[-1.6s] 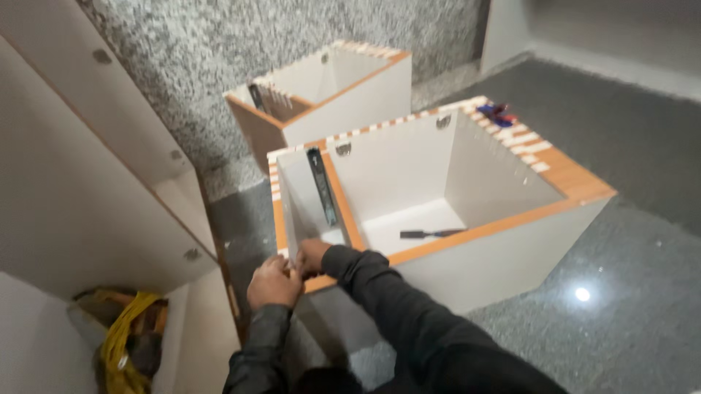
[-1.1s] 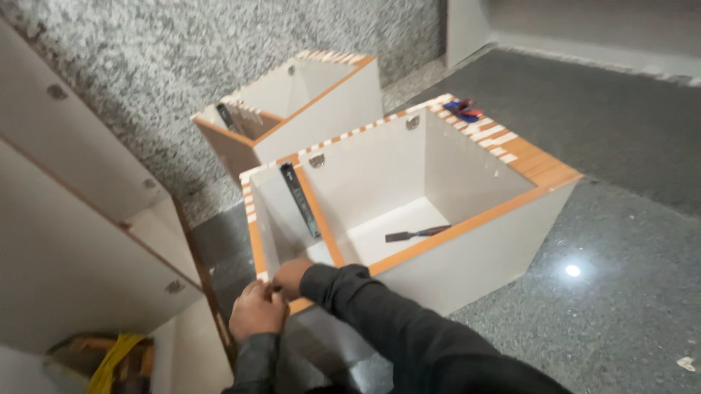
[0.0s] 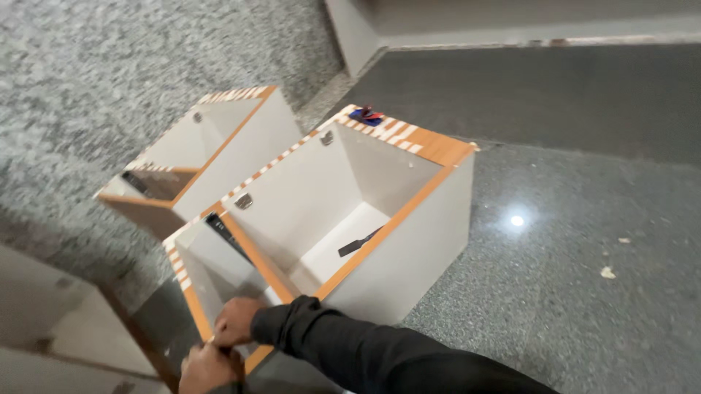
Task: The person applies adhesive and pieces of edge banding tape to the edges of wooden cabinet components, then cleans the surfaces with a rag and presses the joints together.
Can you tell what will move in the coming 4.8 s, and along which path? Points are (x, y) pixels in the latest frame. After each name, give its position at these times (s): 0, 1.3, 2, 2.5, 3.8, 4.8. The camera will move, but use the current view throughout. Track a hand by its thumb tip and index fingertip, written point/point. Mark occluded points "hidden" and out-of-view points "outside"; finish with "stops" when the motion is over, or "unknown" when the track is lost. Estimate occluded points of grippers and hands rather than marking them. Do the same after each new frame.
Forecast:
left hand: (229, 349)/(221, 347) (193, 373)/(208, 378) outside (199, 378)/outside outside (212, 375)/(212, 364)
right hand: (216, 335)/(226, 334) (252, 346)/(250, 345) (251, 347)/(245, 347) (236, 343)/(247, 338) (234, 342)/(239, 339) (223, 354)/(231, 352)

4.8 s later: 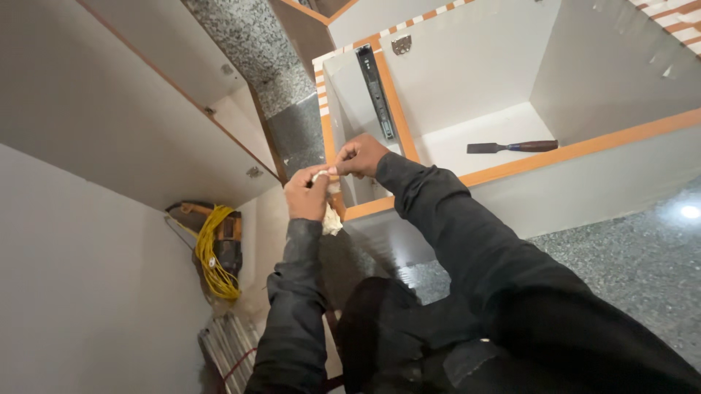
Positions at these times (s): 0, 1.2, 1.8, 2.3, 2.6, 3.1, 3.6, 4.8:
crumpled wad of masking tape: (331, 220) (380, 173) (375, 161) (380, 159) (381, 161) (387, 150) (397, 157) (399, 158)
small strip of masking tape: hidden (346, 180) (344, 169) (325, 190) (344, 200) (337, 226) (339, 252) (367, 201)
left hand: (321, 178)/(323, 170) (350, 170)/(351, 167) (345, 162)/(347, 160) (337, 189)/(335, 180) (354, 197)/(353, 186) (323, 214)/(337, 222) (347, 256)/(345, 241) (362, 197)/(366, 197)
right hand: (334, 168)/(340, 170) (376, 149)/(375, 144) (369, 165)/(362, 144) (365, 162)/(371, 155) (367, 166)/(372, 157) (384, 157)/(379, 129) (396, 160)/(391, 132) (403, 162)/(392, 129)

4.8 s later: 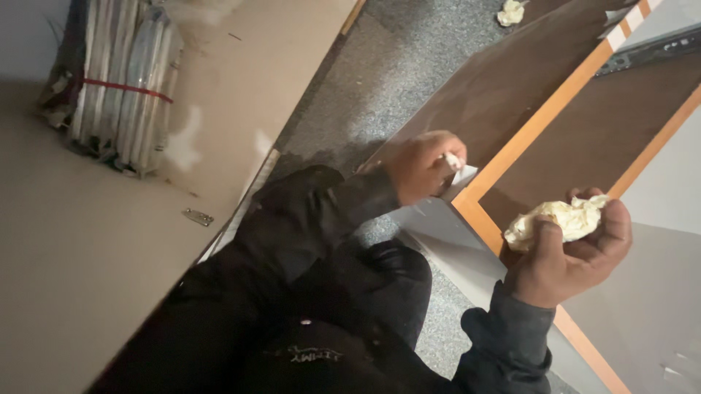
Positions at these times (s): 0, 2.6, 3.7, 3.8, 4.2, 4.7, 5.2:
crumpled wad of masking tape: (556, 220) hidden hidden (560, 126) (378, 295) (386, 216) (376, 211)
small strip of masking tape: (455, 165) hidden (401, 155) (398, 158) (399, 145) (391, 151) (389, 149)
left hand: (459, 159)/(458, 158) (411, 181)/(412, 176) (398, 157)/(404, 156) (398, 154)/(402, 156) (408, 148)/(408, 133) (401, 152)/(401, 141) (401, 146)/(401, 131)

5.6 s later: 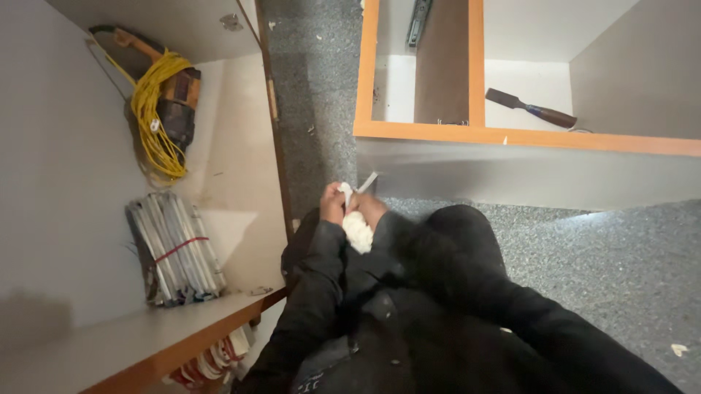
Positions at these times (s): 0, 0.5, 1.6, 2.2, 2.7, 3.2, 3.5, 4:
crumpled wad of masking tape: (357, 231) (405, 246) (376, 212) (379, 230) (380, 213) (374, 215) (367, 220) (383, 258)
small strip of masking tape: (346, 192) (391, 200) (343, 192) (337, 213) (337, 224) hidden hidden hidden
left hand: (351, 180)/(353, 174) (399, 208)/(396, 203) (357, 194)/(352, 178) (338, 195)/(333, 188) (339, 205)/(339, 214) (350, 197)/(347, 197) (361, 188)/(360, 191) (344, 183)/(342, 187)
right hand: (351, 201)/(347, 205) (394, 217)/(388, 224) (366, 181)/(369, 177) (366, 197)/(365, 197) (372, 178)/(365, 182) (375, 180)/(371, 187) (370, 189)/(363, 198) (368, 225)/(368, 238)

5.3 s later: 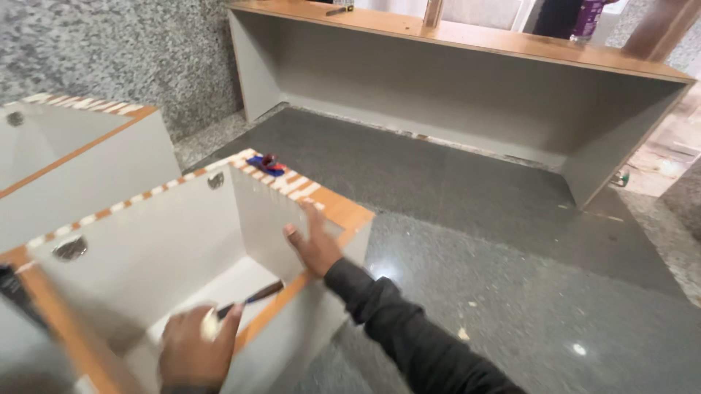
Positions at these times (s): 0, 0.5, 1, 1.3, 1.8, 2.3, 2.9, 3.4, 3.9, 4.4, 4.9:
crumpled wad of masking tape: (210, 325) (226, 330) (240, 334) (249, 337) (284, 328) (287, 319) (291, 307) (292, 254) (281, 166) (240, 197) (233, 193)
blue and red hand tool: (266, 164) (266, 164) (266, 164) (266, 164) (266, 164) (263, 206) (292, 308) (286, 290) stops
right hand: (287, 227)/(305, 199) (312, 244)/(319, 218) (324, 256)/(324, 232) (325, 253)/(324, 222) (300, 215)/(308, 188) (269, 229)/(273, 225) (293, 324)/(299, 316) (292, 262)/(285, 256) (277, 152)/(277, 166) (256, 200)/(252, 198) (250, 205)/(251, 201)

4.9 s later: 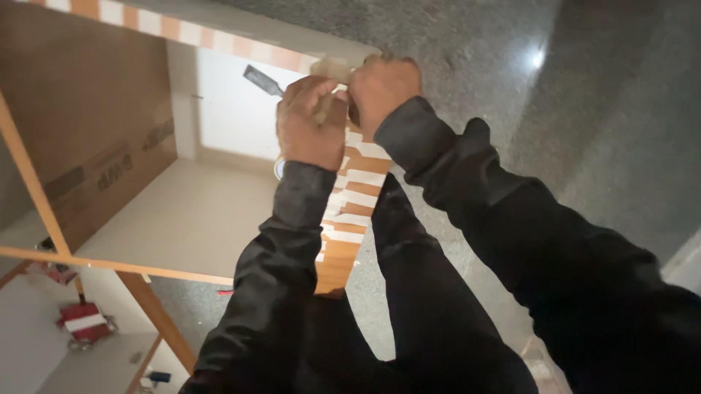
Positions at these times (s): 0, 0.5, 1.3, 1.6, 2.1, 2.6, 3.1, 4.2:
crumpled wad of masking tape: (324, 107) (333, 123) (344, 145) (364, 156) (504, 99) (506, 102) (489, 126) (470, 127)
left hand: (339, 101)/(335, 86) (338, 94)/(334, 75) (370, 153)/(359, 131) (380, 147)/(350, 121) (310, 75)/(296, 65) (315, 74)/(313, 65) (315, 70)/(304, 53) (457, 123)/(421, 116)
right hand: (359, 96)/(371, 87) (355, 104)/(359, 108) (384, 87)/(384, 83) (498, 100)/(498, 97) (522, 52)/(488, 73) (506, 69)/(491, 77) (482, 98)/(471, 105) (456, 127)/(449, 110)

